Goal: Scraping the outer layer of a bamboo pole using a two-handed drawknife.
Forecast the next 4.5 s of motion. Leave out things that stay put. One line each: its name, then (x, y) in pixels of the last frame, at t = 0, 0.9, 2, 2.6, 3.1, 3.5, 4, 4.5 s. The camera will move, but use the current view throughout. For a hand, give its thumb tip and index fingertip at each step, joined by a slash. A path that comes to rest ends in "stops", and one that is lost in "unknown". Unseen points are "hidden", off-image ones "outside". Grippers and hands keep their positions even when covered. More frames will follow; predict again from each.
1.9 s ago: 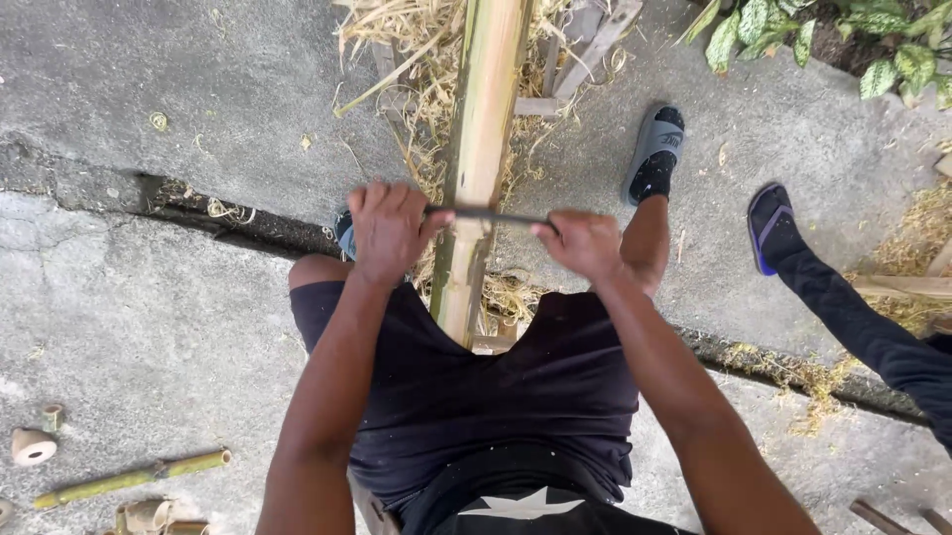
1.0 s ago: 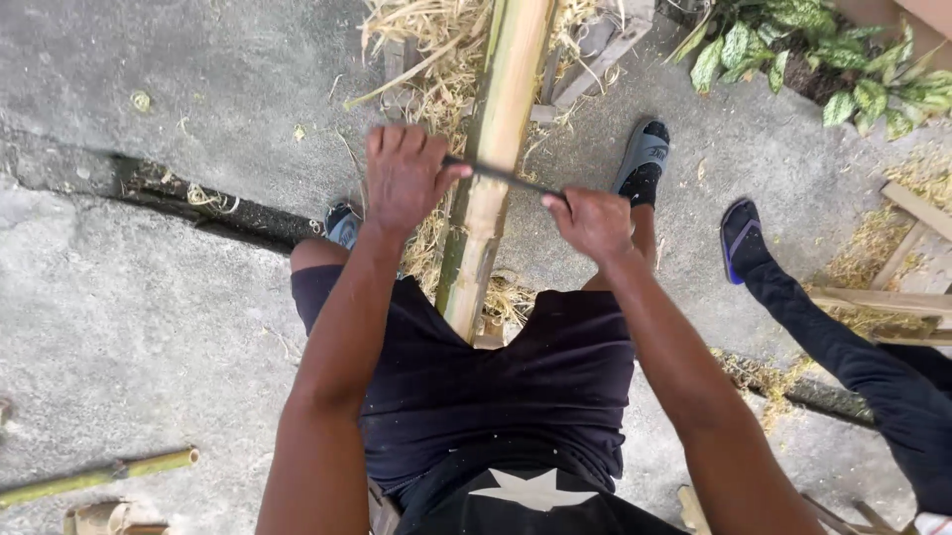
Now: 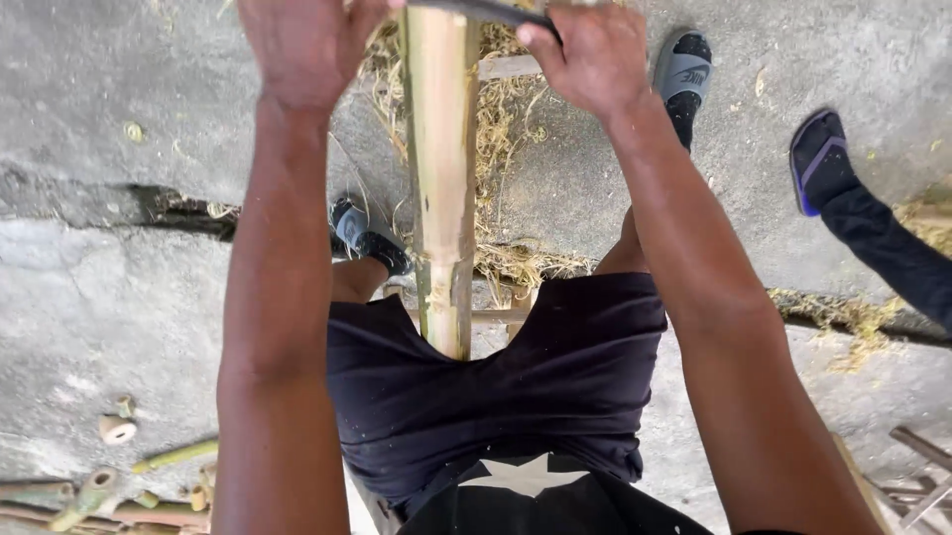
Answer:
two-handed metal drawknife: (476, 7) (470, 100) (477, 108) (503, 231) (488, 180) (502, 226) (514, 253) (484, 66)
right hand: (521, 40)/(547, 42) (525, 124)/(559, 138) (538, 126)/(573, 141) (545, 240)/(575, 241) (535, 193)/(558, 198) (542, 229)/(565, 231) (552, 250)/(574, 251) (545, 101)/(580, 110)

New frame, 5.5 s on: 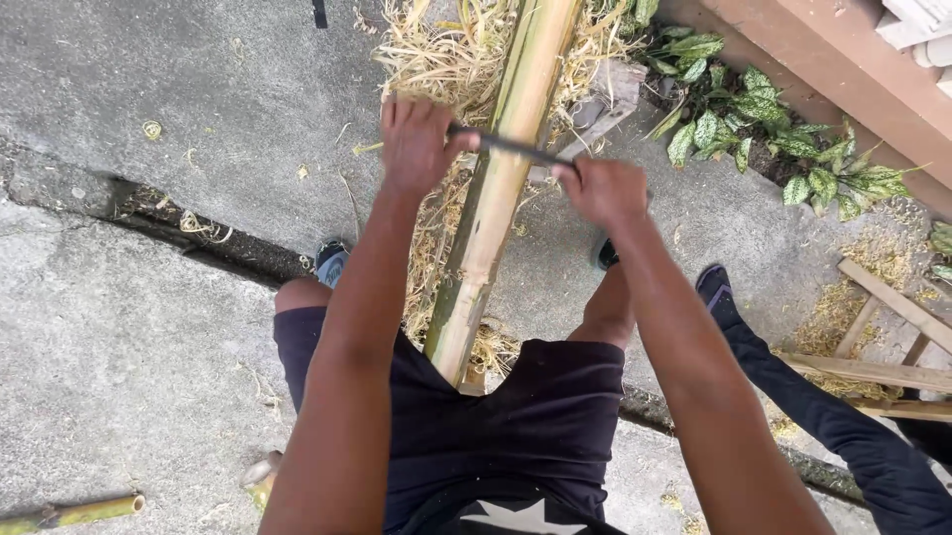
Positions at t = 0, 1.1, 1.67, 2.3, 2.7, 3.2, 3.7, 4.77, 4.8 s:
two-handed metal drawknife: (510, 146) (509, 149) (476, 261) (496, 143) (470, 266) (531, 47) (475, 258) (472, 293) (470, 298)
left hand: (479, 144)/(449, 133) (482, 142)/(444, 123) (446, 259)/(413, 252) (465, 137)/(423, 122) (441, 257)/(407, 248) (505, 36)/outside (448, 250)/(412, 241) (445, 288)/(415, 279) (445, 288)/(415, 279)
right hand: (551, 172)/(577, 190) (544, 178)/(568, 193) (513, 274)/(534, 282) (534, 167)/(560, 184) (511, 275)/(531, 284) (564, 82)/(583, 108) (511, 271)/(532, 286) (506, 303)/(526, 312) (506, 305)/(525, 312)

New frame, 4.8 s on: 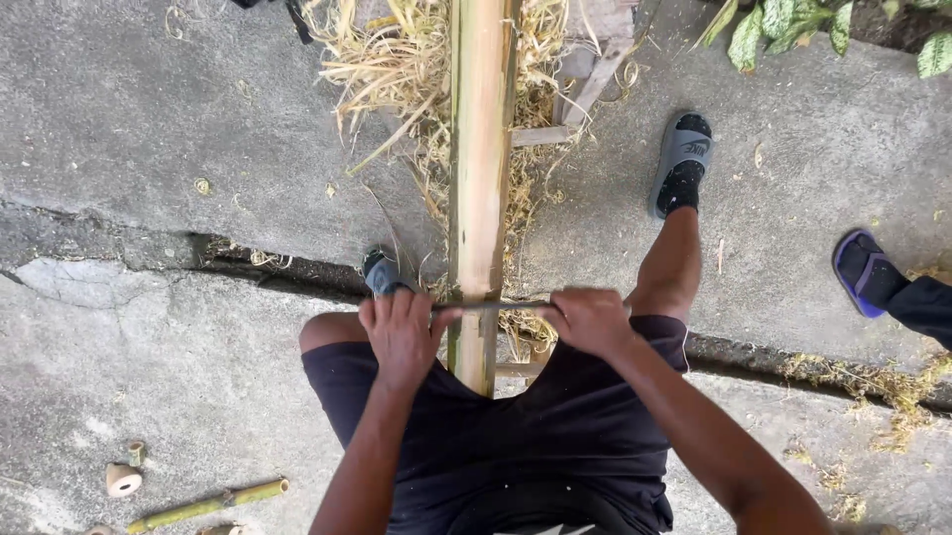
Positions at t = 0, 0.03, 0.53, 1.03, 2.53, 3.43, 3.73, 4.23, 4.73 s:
two-handed metal drawknife: (492, 305) (492, 311) (502, 55) outside outside (500, 280) (498, 200) (496, 240) (498, 253)
left hand: (459, 308)/(428, 303) (459, 308)/(428, 303) (467, 51)/(421, 41) unknown
right hand: (533, 308)/(562, 310) (534, 309)/(562, 311) (550, 78)/(574, 97) (559, 20)/(588, 24) (574, 29)/(604, 47) (542, 285)/(568, 289) (547, 217)/(575, 222) (536, 253)/(565, 261) (534, 255)/(556, 264)

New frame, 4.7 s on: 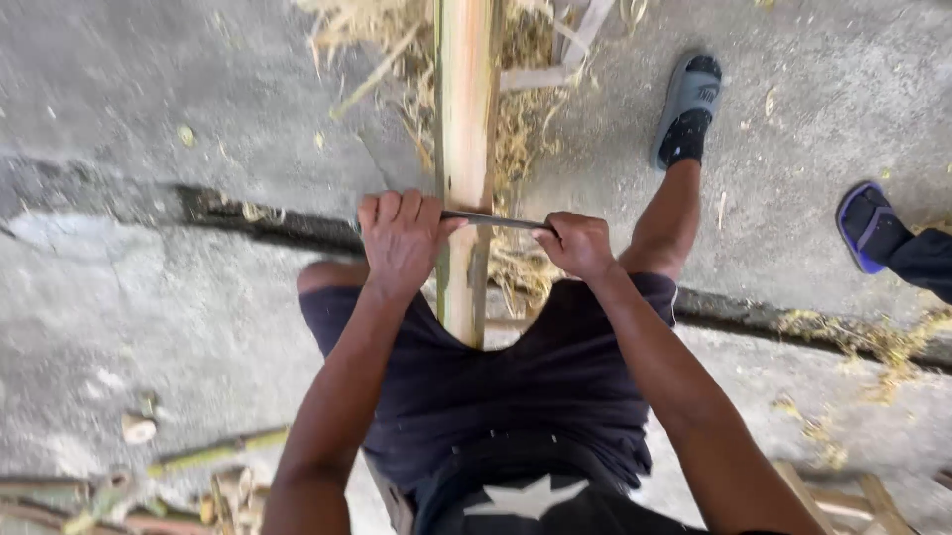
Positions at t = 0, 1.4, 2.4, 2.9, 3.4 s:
two-handed metal drawknife: (494, 220) (478, 239) (492, 166) (481, 198) (494, 51)
left hand: (467, 210)/(430, 203) (413, 229)/(411, 217) (440, 114)/(412, 138) (425, 169)/(412, 180) (414, 18)/(402, 23)
right hand: (532, 221)/(554, 229) (528, 253)/(533, 236) (524, 181)/(532, 192) (517, 203)/(525, 218) (546, 88)/(545, 96)

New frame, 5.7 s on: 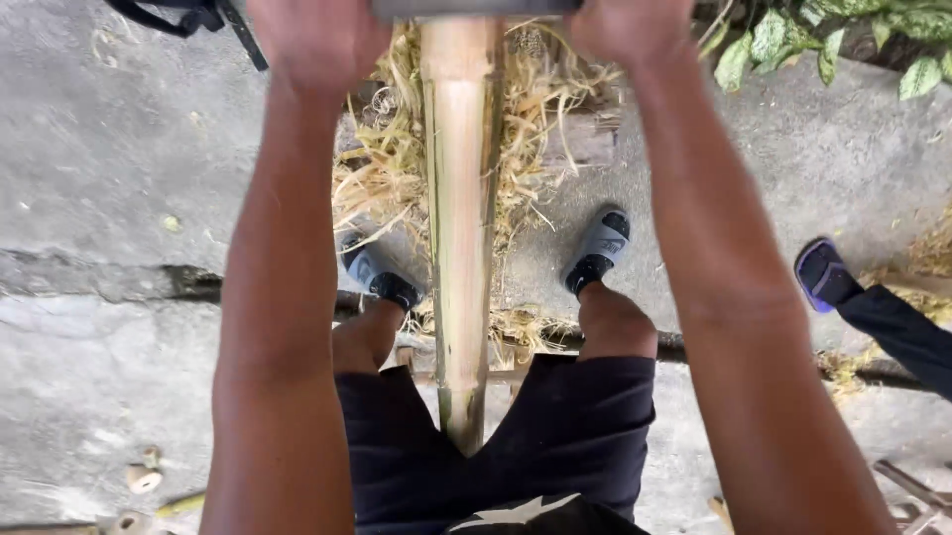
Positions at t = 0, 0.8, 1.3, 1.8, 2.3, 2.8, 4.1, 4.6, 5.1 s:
two-handed metal drawknife: (476, 6) (508, 313) (498, 316) (506, 270) (515, 221) (495, 339) (461, 277) (470, 303) (473, 273)
left hand: (348, 13)/(355, 30) (441, 307)/(426, 315) (442, 310)/(423, 308) (415, 135)/(406, 122) (432, 201)/(418, 215) (430, 338)/(424, 336) (417, 280)/(414, 277) (408, 301)/(396, 302) (401, 249)/(382, 270)
right hand: (553, 39)/(563, 28) (564, 320)/(572, 317) (565, 318)/(576, 321) (613, 121)/(625, 107) (584, 226)/(603, 237) (559, 353)/(574, 344) (534, 242)/(542, 252) (552, 291)/(563, 294) (562, 263)/(572, 285)

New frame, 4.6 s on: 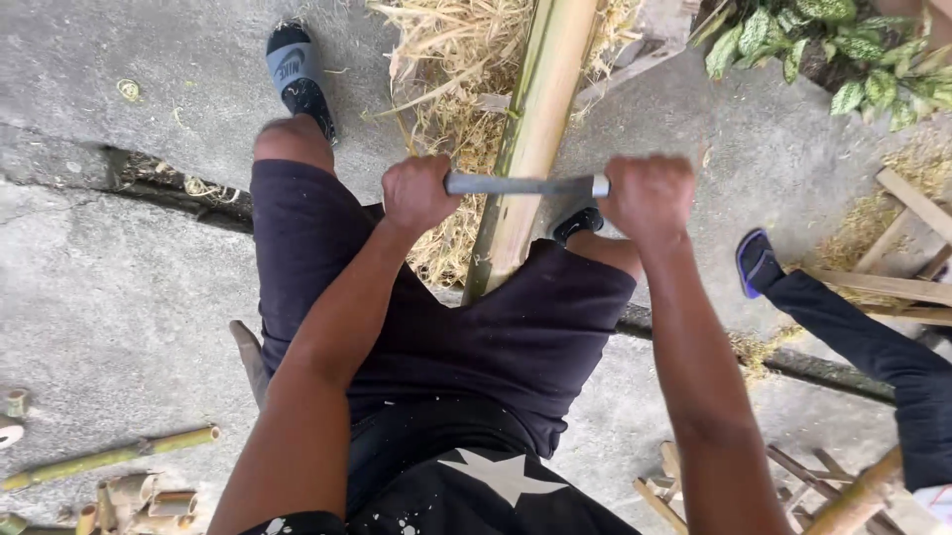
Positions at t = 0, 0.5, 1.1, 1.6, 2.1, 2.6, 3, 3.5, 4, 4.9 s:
two-handed metal drawknife: (522, 186) (529, 158) (524, 182) (574, 65) (515, 216) (506, 248) (529, 202) (523, 223) (523, 219) (547, 178)
left hand: (453, 177)/(441, 175) (472, 111)/(446, 130) (464, 131)/(449, 140) (499, 13)/(485, 19) (454, 196)/(451, 187) (446, 222)/(445, 218) (501, 171)/(490, 167) (500, 189)/(497, 193) (500, 191)/(486, 189) (539, 124)/(531, 129)
right hand: (608, 184)/(620, 186) (608, 172)/(610, 196) (600, 188)/(606, 204) (636, 108)/(641, 107) (568, 242)/(571, 244) (558, 261)/(564, 266) (548, 234)/(550, 236) (535, 252)/(534, 247) (534, 253)/(534, 249) (545, 221)/(543, 219)

